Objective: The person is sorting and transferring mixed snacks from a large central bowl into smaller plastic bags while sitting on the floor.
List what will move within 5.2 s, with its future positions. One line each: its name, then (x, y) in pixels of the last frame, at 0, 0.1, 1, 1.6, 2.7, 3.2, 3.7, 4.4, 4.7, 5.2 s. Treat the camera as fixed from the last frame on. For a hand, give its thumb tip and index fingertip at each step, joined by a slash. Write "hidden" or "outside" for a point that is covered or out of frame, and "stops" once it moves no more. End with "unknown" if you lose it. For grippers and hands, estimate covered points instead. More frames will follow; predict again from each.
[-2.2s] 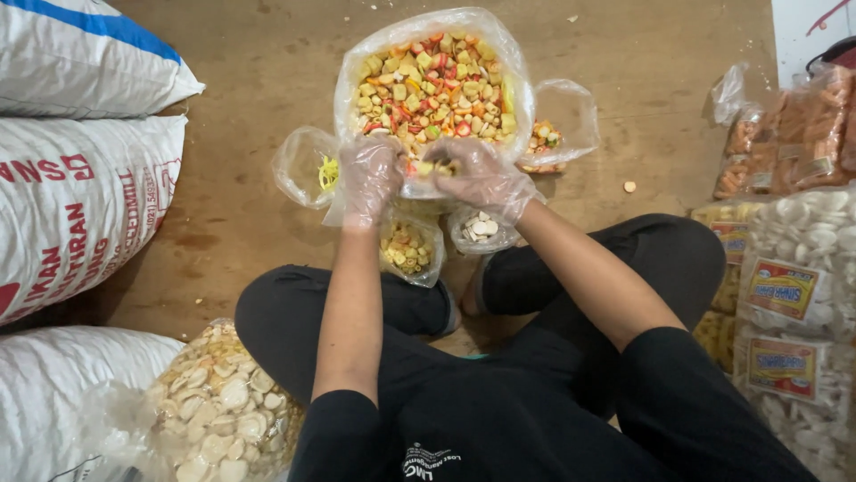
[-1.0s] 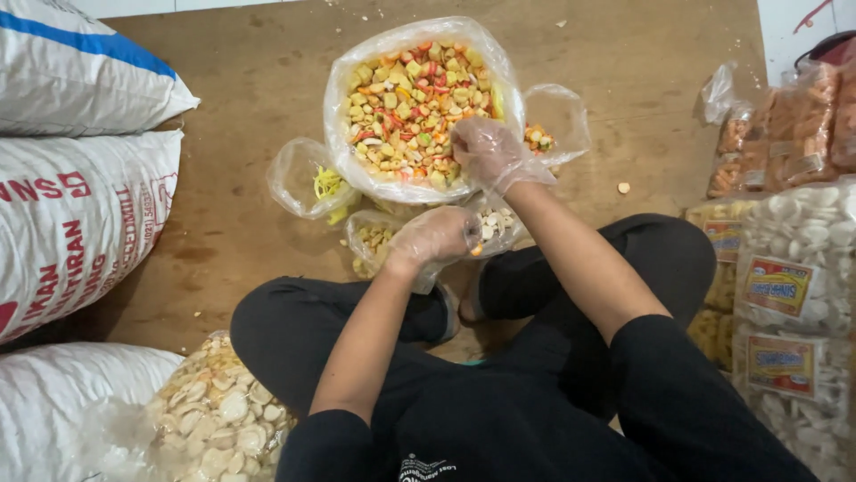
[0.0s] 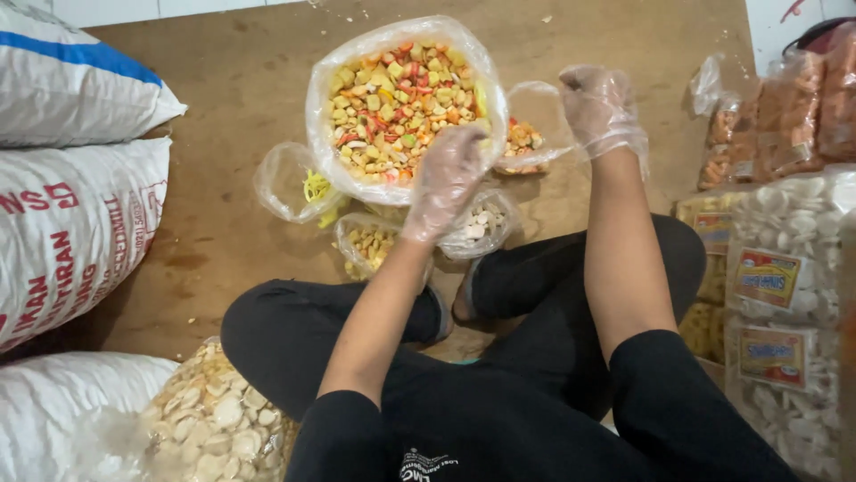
red and white snack piece: (566, 88) (541, 101) hidden hidden hidden hidden hidden hidden hidden hidden
left hand: (470, 148)/(482, 133) (426, 150)/(441, 133) (423, 165)/(422, 169) (485, 114)/(492, 113) (400, 165)/(396, 142) (424, 149)/(424, 154) (422, 154)/(424, 157) (420, 163)/(422, 161) (424, 170)/(421, 171) (396, 203)/(383, 204)
right hand: (562, 89)/(565, 78) (553, 92)/(556, 81) (436, 160)/(447, 160) (526, 83)/(525, 74) (440, 155)/(431, 136) (435, 151)/(439, 136) (432, 155)/(432, 137) (435, 149)/(439, 144) (433, 155)/(436, 147) (420, 147)/(424, 134)

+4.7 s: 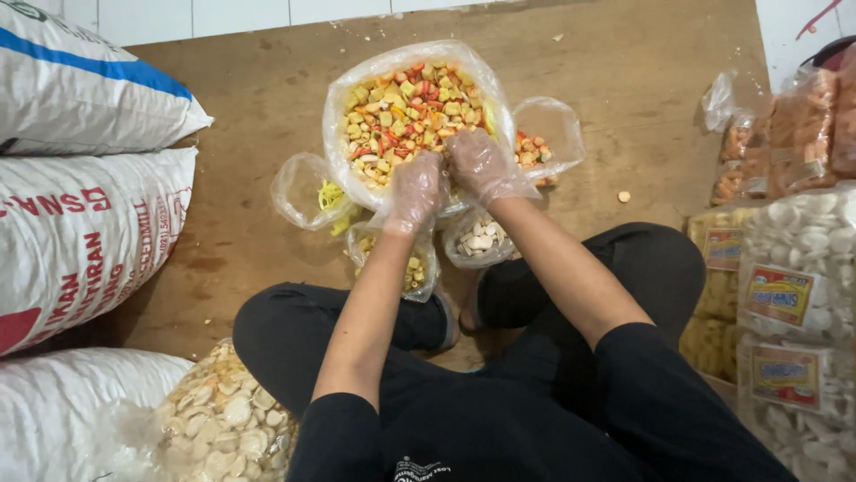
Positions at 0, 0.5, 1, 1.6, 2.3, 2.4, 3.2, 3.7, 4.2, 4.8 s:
pale yellow snack piece: hidden hidden hidden hidden hidden hidden (452, 126) (419, 184) hidden hidden
left hand: (440, 171)/(437, 172) (410, 202)/(398, 202) (376, 185)/(378, 183) (380, 169)/(386, 164) (385, 167)/(390, 171) (387, 168)/(392, 172) (378, 162)/(382, 150) (380, 222)/(388, 215) (385, 165)/(388, 162) (404, 170)/(398, 170)
right hand: (450, 158)/(453, 150) (437, 148)/(441, 136) (415, 243)/(408, 231) (457, 157)/(452, 143) (487, 144)/(475, 148) (487, 146)/(473, 148) (453, 133)/(446, 123) (424, 192)/(417, 188) (413, 238)/(400, 225) (450, 170)/(446, 146)

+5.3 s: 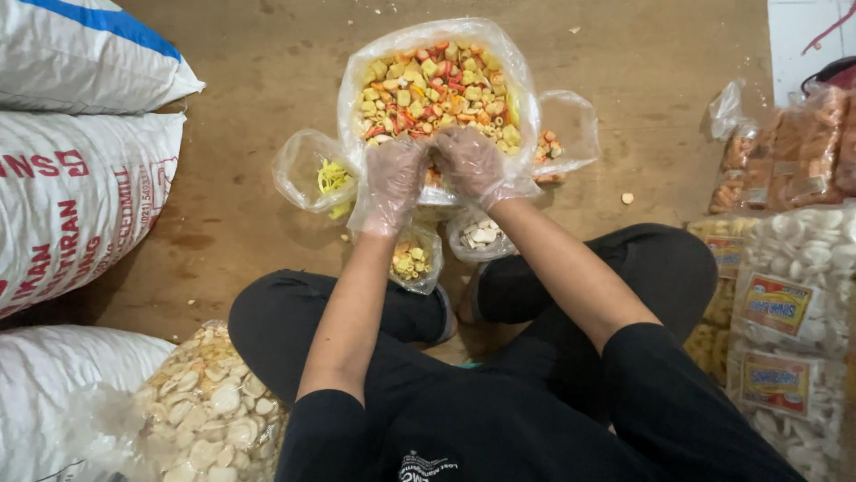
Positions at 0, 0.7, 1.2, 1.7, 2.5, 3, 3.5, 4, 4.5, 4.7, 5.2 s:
cream snack piece: hidden hidden hidden hidden hidden (574, 128) (593, 121) hidden hidden hidden hidden
left hand: (436, 152)/(428, 168) (425, 141)/(423, 139) (422, 130)/(417, 124) (395, 123)/(388, 107) (417, 133)/(420, 120) (517, 129)/(522, 118) (493, 129)/(505, 122) (423, 153)/(424, 152) (439, 146)/(443, 124) (447, 137)/(462, 112) (451, 134)/(452, 120)
right hand: (434, 153)/(436, 147) (445, 143)/(448, 134) (468, 133)/(464, 116) (437, 144)/(435, 131) (476, 143)/(471, 127) (587, 137)/(580, 123) (622, 112)/(617, 94) (484, 157)/(480, 133) (479, 161)/(483, 142) (483, 154)/(486, 138) (467, 106)/(469, 100)

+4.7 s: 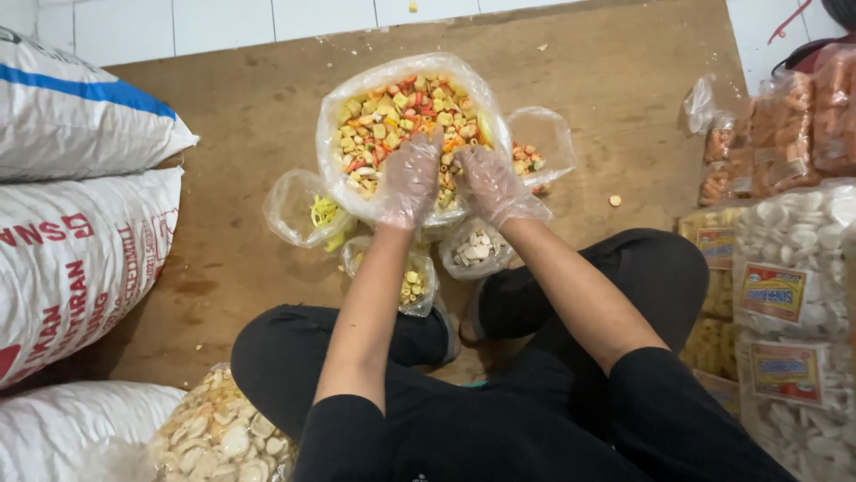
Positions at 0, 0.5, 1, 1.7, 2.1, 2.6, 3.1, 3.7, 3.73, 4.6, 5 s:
left hand: (423, 161)/(435, 136) (423, 160)/(422, 147) (409, 253)/(411, 246) (376, 175)/(366, 178) (372, 174)/(367, 147) (373, 168)/(373, 167) (388, 168)/(376, 166) (391, 194)/(394, 182) (391, 206)/(398, 191) (372, 190)/(358, 189) (369, 169)/(355, 177)
right hand: (460, 174)/(459, 159) (438, 130)/(440, 124) (439, 154)/(438, 135) (437, 179)/(435, 162) (433, 178)/(439, 160) (398, 270)/(393, 257) (445, 180)/(443, 167) (462, 177)/(461, 154) (462, 176)/(462, 153) (440, 160)/(449, 136) (454, 160)/(448, 134)

